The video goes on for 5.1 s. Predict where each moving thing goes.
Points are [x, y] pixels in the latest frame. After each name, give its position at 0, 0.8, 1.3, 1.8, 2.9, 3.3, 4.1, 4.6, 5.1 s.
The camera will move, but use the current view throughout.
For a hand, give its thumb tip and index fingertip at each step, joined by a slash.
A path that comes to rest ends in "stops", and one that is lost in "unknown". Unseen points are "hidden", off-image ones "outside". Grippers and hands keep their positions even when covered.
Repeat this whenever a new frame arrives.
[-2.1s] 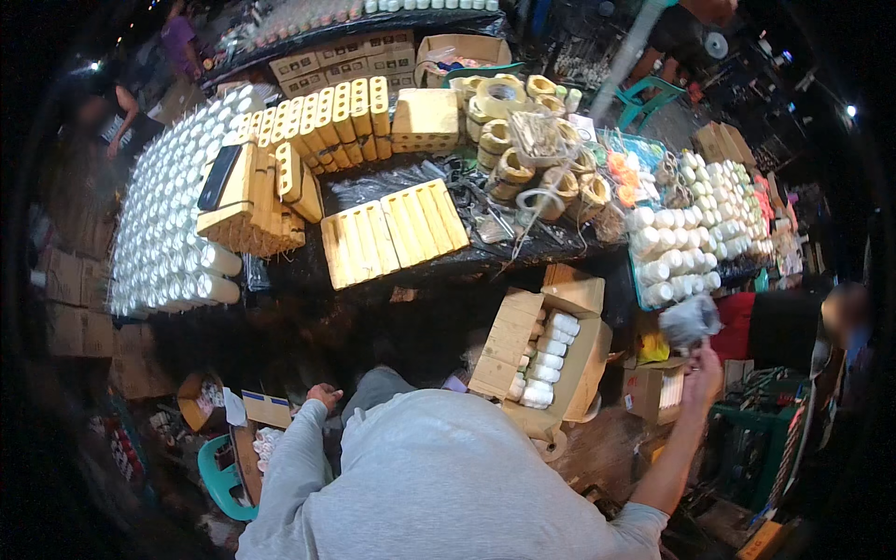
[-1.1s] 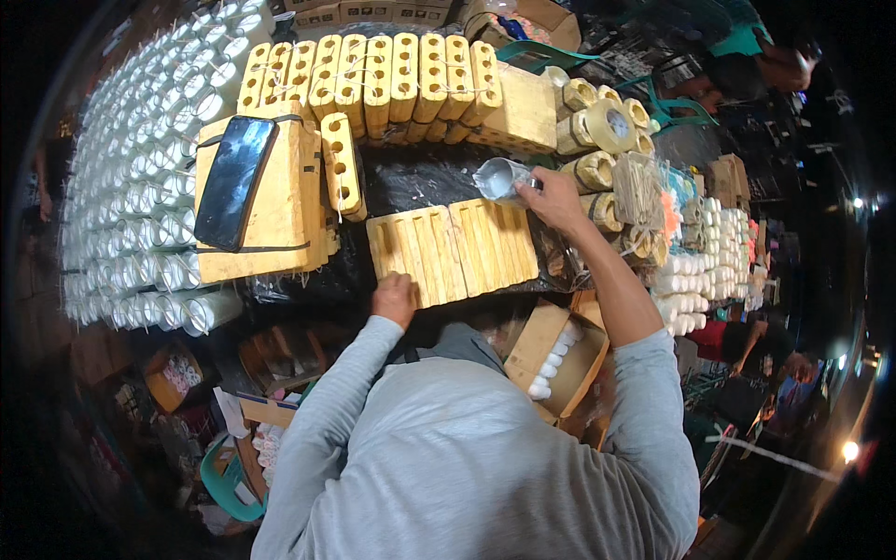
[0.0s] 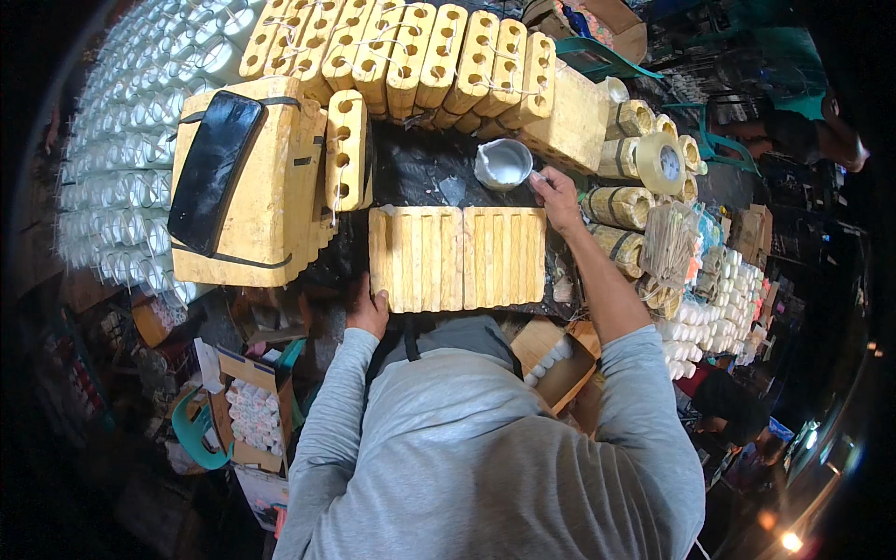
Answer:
white wick string: [607, 304] [607, 304] [607, 304] [627, 292] [699, 369] [776, 460] [715, 408] [664, 397] [633, 441]
left hand: [382, 293]/[363, 272] [378, 297]/[361, 274] [364, 304]/[350, 275] [423, 301]/[425, 270] [627, 351]/[660, 331] [724, 435]/[771, 413] unknown
right hand: [530, 175]/[532, 186] [386, 209]/[390, 199] [566, 307]/[564, 303] [589, 296]/[591, 292] [744, 372]/[742, 369] [783, 490]/[781, 475] [700, 418]/[690, 408] [634, 394]/[612, 395] [571, 405]/[555, 406]

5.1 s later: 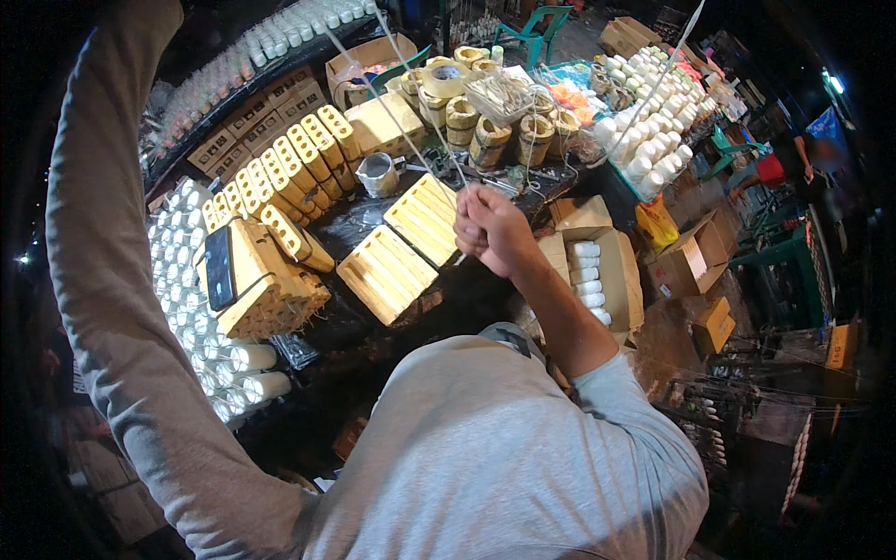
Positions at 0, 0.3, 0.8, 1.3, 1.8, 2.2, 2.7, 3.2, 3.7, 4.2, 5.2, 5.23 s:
utility knife: hidden hidden [491, 157] [472, 156] [477, 174] [501, 217] [478, 247] [503, 233] [482, 182] stops
white wick string: [413, 133] [472, 223] [484, 266] [463, 243] [440, 238] [428, 236] [438, 234] [423, 267] [423, 245] [425, 278] [556, 310] [549, 303]
left hand: outside [285, 89]/[292, 89] [416, 213]/[424, 217] [465, 247]/[468, 246] [444, 247]/[444, 241] [429, 239]/[419, 224] [439, 243]/[425, 220] [417, 280]/[410, 250] [421, 255]/[400, 237] [393, 295]/[376, 276] [158, 271]/[135, 268] [164, 265]/[139, 261]
right hand: [464, 197]/[463, 212] [528, 257]/[527, 267] [530, 295]/[529, 299] [491, 194]/[491, 189] [494, 188]/[497, 186] [504, 247]/[500, 243] [478, 256]/[461, 278] [497, 237]/[490, 248] [466, 212]/[466, 193] [459, 271]/[459, 272] [552, 304]/[555, 307] [547, 300]/[548, 303]

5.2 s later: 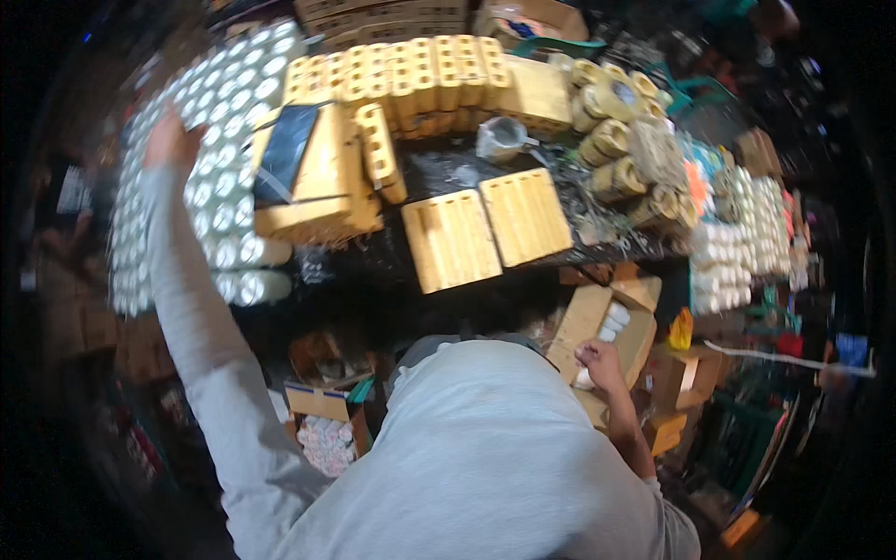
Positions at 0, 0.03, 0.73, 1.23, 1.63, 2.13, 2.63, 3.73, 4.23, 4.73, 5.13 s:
white wick string: [580, 364] [581, 357] [627, 194] [654, 142] [679, 134] [607, 179] [532, 247] [537, 226] stops
left hand: [205, 113]/[178, 97] [217, 111]/[187, 93] [611, 150]/[627, 145] [745, 37]/[761, 46] [760, 25]/[768, 27] [611, 57]/[623, 56] [509, 190]/[513, 190] [505, 179]/[516, 177] [509, 178]/[514, 174] [508, 178]/[508, 168] [512, 177]/[508, 168]
right hand: [577, 353]/[577, 356] [577, 349]/[576, 352] [644, 234]/[639, 231] [643, 183]/[636, 180] [638, 190]/[629, 193] [617, 232]/[617, 234] [541, 284]/[540, 286] [554, 264]/[550, 268] [558, 267]/[568, 261] [547, 269]/[549, 271] [544, 271]/[547, 273]

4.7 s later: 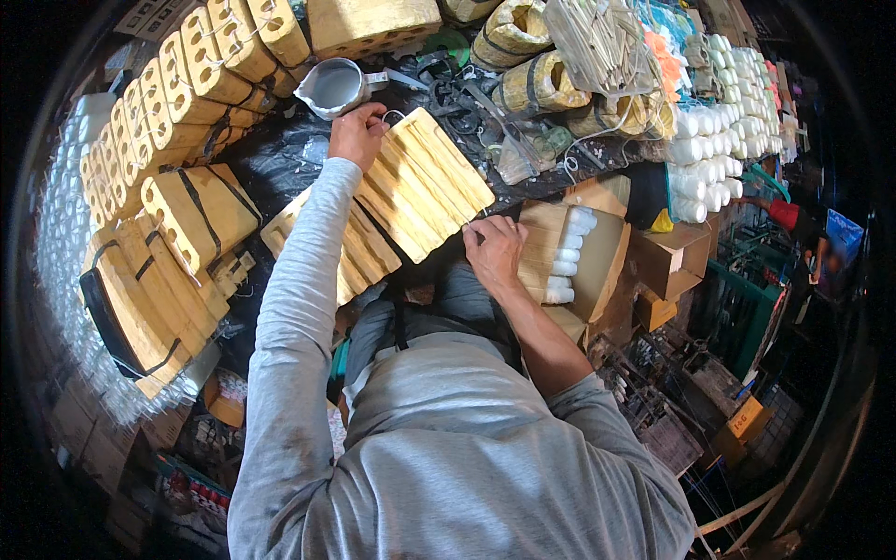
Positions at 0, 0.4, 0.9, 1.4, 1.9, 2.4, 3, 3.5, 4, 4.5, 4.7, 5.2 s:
white wick string: [135, 379] [135, 379] [135, 379] [135, 379] [135, 379] [135, 379] [135, 379] [135, 379] [149, 380] [148, 465] [200, 525] outside
left hand: [384, 125]/[381, 109] [388, 122]/[381, 109] [407, 116]/[379, 111] [407, 116]/[378, 110] [389, 134]/[373, 117] [393, 130]/[374, 116] [378, 278]/[365, 260] [193, 397]/[188, 396] [193, 404]/[185, 404] [166, 445]/[138, 458] [133, 463]/[102, 463] outside
right hand: [469, 228]/[472, 229] [466, 231]/[471, 231] [483, 215]/[485, 213] [486, 222]/[493, 219] [468, 231]/[476, 224] [473, 223]/[476, 226] [470, 250]/[479, 236] [226, 353]/[225, 345] [152, 350]/[149, 339] [145, 433]/[139, 416] [132, 497]/[123, 472] unknown

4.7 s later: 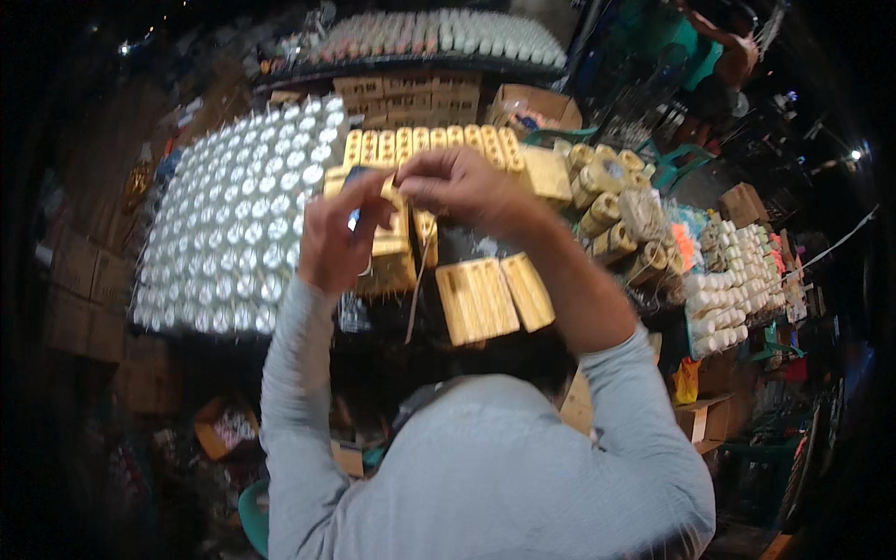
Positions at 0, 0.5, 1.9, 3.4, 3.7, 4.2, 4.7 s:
white wick string: [417, 259] [590, 201] [566, 226] [520, 301] stops
left hand: [381, 211]/[387, 175] [515, 164]/[533, 170] [546, 183]/[556, 179] [503, 264]/[506, 261] [505, 263]/[507, 260] [503, 262]/[501, 254] [503, 266]/[497, 252]
right hand: [400, 195]/[391, 195] [576, 162]/[562, 166] [583, 298]/[578, 306] [542, 338]/[540, 342] [542, 346]/[552, 339] [532, 344]/[535, 343] [532, 345]/[534, 344]

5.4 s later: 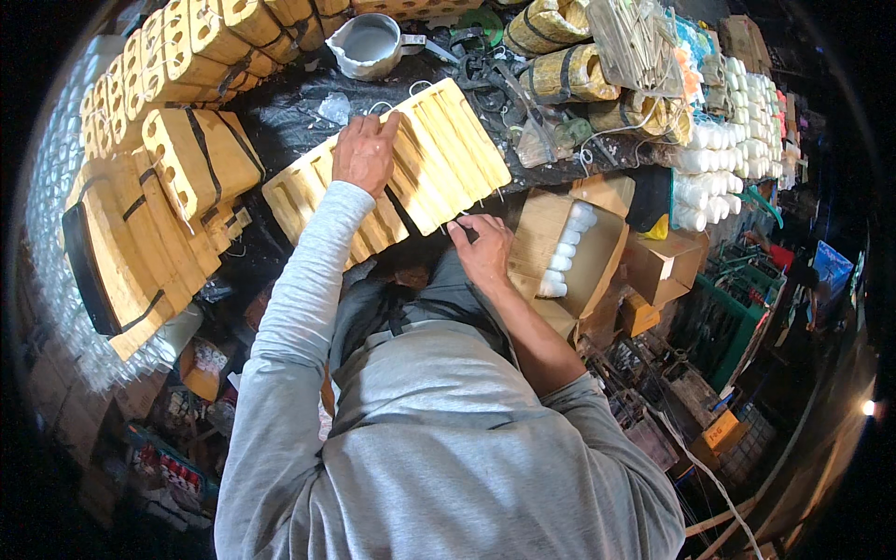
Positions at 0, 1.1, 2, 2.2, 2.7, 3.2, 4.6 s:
left hand: [385, 136]/[393, 115] [369, 130]/[388, 108] [360, 133]/[352, 115] [366, 126]/[351, 108] [371, 123]/[353, 110] [324, 220]/[319, 215] [325, 268]/[314, 262]
right hand: [454, 226]/[463, 222] [459, 221]/[461, 218] [462, 226]/[470, 219] [464, 235]/[471, 227] [459, 250]/[466, 243] [446, 264]/[449, 257] [461, 236]/[450, 211]

